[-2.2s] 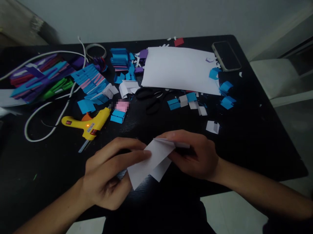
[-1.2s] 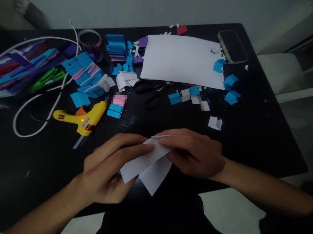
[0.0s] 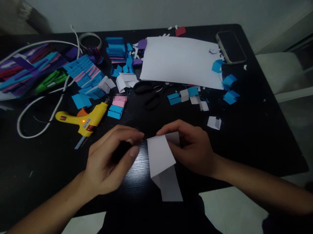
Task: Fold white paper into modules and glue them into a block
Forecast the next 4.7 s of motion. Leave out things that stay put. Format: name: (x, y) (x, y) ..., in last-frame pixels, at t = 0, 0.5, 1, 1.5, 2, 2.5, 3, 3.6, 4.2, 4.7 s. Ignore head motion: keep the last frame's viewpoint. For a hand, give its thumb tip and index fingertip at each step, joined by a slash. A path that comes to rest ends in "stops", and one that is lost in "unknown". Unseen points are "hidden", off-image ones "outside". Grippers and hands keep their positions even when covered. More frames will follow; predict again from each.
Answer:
folded white paper piece: (164, 161) (164, 171) (163, 169) (158, 148) (151, 144) (151, 142) (150, 142) (151, 141) (156, 147) (157, 203)
left hand: (135, 149)/(144, 137) (144, 145)/(153, 135) (145, 165)/(153, 161) (135, 164)/(149, 152) (143, 167)/(145, 147) (143, 154)/(142, 145) (142, 144)/(141, 141) (143, 144)/(146, 137) (150, 166)/(154, 150) (137, 221)/(150, 220)
right hand: (158, 142)/(159, 135) (150, 158)/(150, 137) (154, 162)/(149, 143) (177, 132)/(162, 127) (170, 160)/(155, 143) (160, 152)/(158, 142) (160, 144)/(155, 130) (165, 139)/(158, 143) (168, 158)/(161, 150) (179, 218)/(171, 221)

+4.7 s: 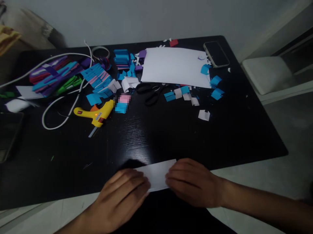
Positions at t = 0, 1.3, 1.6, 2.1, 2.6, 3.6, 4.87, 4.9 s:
folded white paper piece: (156, 175) (156, 132) (158, 132) (158, 134) (153, 134) (151, 134) (151, 131) (150, 131)
left hand: (140, 189)/(150, 186) (147, 138)/(155, 131) (147, 141)/(158, 133) (147, 143)/(159, 136) (142, 149)/(151, 141) (144, 150)/(153, 143) (147, 135)/(150, 131) (147, 135)/(150, 131)
right hand: (173, 185)/(167, 186) (166, 136)/(160, 134) (166, 136)/(160, 133) (166, 136)/(162, 135) (165, 140)/(159, 139) (163, 144)/(157, 144) (157, 133)/(156, 130) (156, 133)/(155, 130)

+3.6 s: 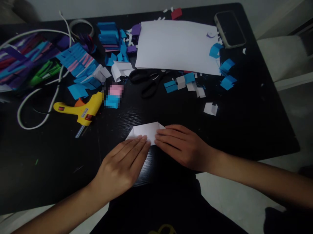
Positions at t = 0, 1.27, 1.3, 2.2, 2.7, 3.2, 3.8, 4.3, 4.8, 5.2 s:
folded white paper piece: (148, 133) (147, 133) (147, 132) (148, 128) (149, 127) (148, 126) (146, 126) (145, 132) (146, 126) (146, 127)
left hand: (141, 152)/(151, 144) (143, 137)/(147, 132) (144, 137)/(147, 133) (139, 138)/(146, 131) (142, 140)/(147, 137) (140, 141)/(145, 135) (134, 135)/(137, 132) (133, 133)/(135, 128) (142, 132)/(136, 113) (140, 131)/(136, 116)
right hand: (162, 145)/(155, 144) (155, 135)/(153, 131) (154, 135)/(153, 132) (157, 133)/(152, 132) (156, 138)/(153, 138) (157, 138)/(155, 138) (155, 137)/(154, 125) (152, 143)/(150, 124) (154, 130)/(153, 117) (155, 131)/(150, 115)

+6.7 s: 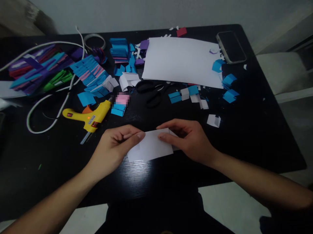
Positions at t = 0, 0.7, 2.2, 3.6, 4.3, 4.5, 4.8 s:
folded white paper piece: (151, 145) (151, 143) (159, 143) (163, 161) (161, 146) (155, 137) (152, 134)
left hand: (146, 133)/(146, 141) (146, 133)/(146, 138) (146, 150)/(150, 139) (148, 170)/(148, 164) (147, 155)/(145, 152) (144, 148)/(138, 142) (142, 144)/(135, 139)
right hand: (157, 138)/(156, 131) (158, 137)/(158, 132) (159, 144)/(159, 147) (161, 163)/(170, 162) (174, 120)/(163, 147) (184, 167)/(156, 123) (161, 143)/(160, 125)

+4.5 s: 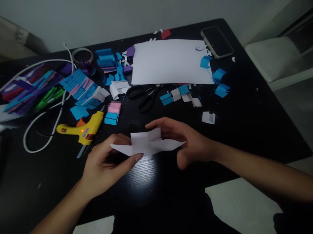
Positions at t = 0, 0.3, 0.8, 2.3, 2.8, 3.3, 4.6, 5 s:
folded white paper piece: (147, 144) (145, 140) (145, 136) (145, 135) (147, 141) (146, 143) (146, 151) (145, 138)
left hand: (139, 155)/(132, 150) (137, 151)/(128, 147) (138, 141)/(128, 127) (141, 151)/(146, 138) (141, 152)/(146, 142) (139, 151)/(144, 144) (141, 153)/(139, 141) (135, 151)/(143, 149)
right hand: (174, 173)/(147, 129) (153, 149)/(152, 129) (156, 138)/(156, 116) (154, 145)/(149, 135) (154, 151)/(150, 141) (154, 152)/(147, 141) (152, 151)/(150, 144) (158, 143)/(150, 144)

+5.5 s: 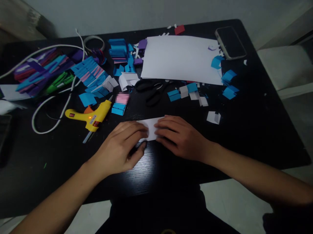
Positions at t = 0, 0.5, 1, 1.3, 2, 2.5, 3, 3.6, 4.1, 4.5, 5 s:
folded white paper piece: (151, 129) (151, 129) (151, 130) (151, 132) (155, 135) (151, 140) (152, 142) (150, 127) (151, 128) (144, 132) (144, 128)
left hand: (143, 144)/(150, 137) (144, 139)/(148, 135) (146, 137)/(145, 122) (143, 136)/(143, 125) (144, 157)/(154, 155) (144, 141)/(145, 128) (146, 146)/(150, 141) (143, 146)/(151, 145) (149, 136)/(146, 118) (141, 130)/(136, 119) (139, 127)/(132, 121)
right hand: (159, 139)/(154, 136) (159, 136)/(156, 135) (158, 136)/(153, 121) (159, 137)/(159, 108) (164, 119)/(159, 113) (161, 138)/(158, 137) (161, 142)/(155, 141) (162, 142)/(156, 146) (158, 136)/(154, 112) (155, 136)/(158, 113) (156, 134)/(158, 119)

